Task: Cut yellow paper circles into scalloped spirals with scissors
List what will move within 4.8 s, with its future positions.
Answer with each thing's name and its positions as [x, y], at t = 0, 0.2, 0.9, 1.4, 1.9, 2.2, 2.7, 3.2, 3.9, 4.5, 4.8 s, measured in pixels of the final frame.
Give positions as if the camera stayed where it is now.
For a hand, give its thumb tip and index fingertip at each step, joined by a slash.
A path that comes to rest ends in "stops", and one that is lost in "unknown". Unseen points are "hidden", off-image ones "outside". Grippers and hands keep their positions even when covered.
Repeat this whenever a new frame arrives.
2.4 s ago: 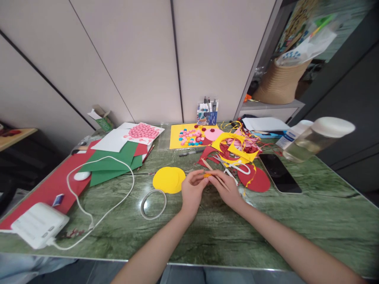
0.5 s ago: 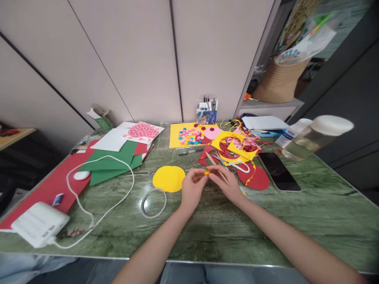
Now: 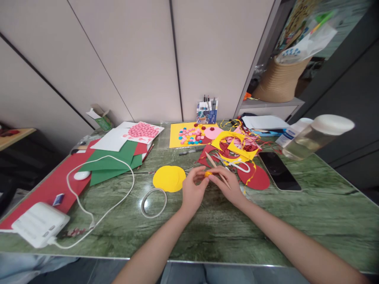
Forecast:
thin wooden stick: [217, 170] [218, 172] [222, 171] [220, 171] [222, 170] [223, 169] [220, 170] [225, 169] [221, 173] stops
right hand: [210, 177]/[207, 174] [210, 177]/[207, 175] [214, 176]/[210, 174] [214, 176]/[210, 175] [214, 176]/[212, 175] [215, 174]/[214, 175] [214, 173]/[213, 176] [217, 173]/[216, 174] [216, 177]/[214, 176] stops

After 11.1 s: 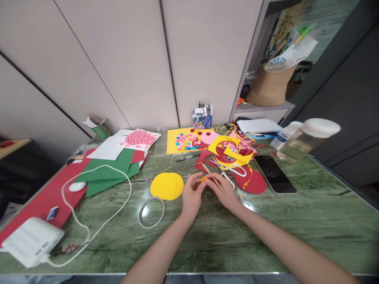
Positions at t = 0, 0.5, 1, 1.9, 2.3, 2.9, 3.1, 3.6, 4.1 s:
small rolled yellow paper flower: [204, 180] [204, 179] [205, 178] [203, 181] [204, 179] [196, 177] [198, 176] [204, 179] [205, 182]
left hand: [206, 182]/[203, 175] [205, 183]/[202, 176] [207, 183]/[206, 177] [205, 183]/[203, 179] [207, 181]/[206, 177] [199, 178]/[193, 173] [200, 177]/[197, 175] [205, 181]/[205, 175] [207, 184]/[204, 177]

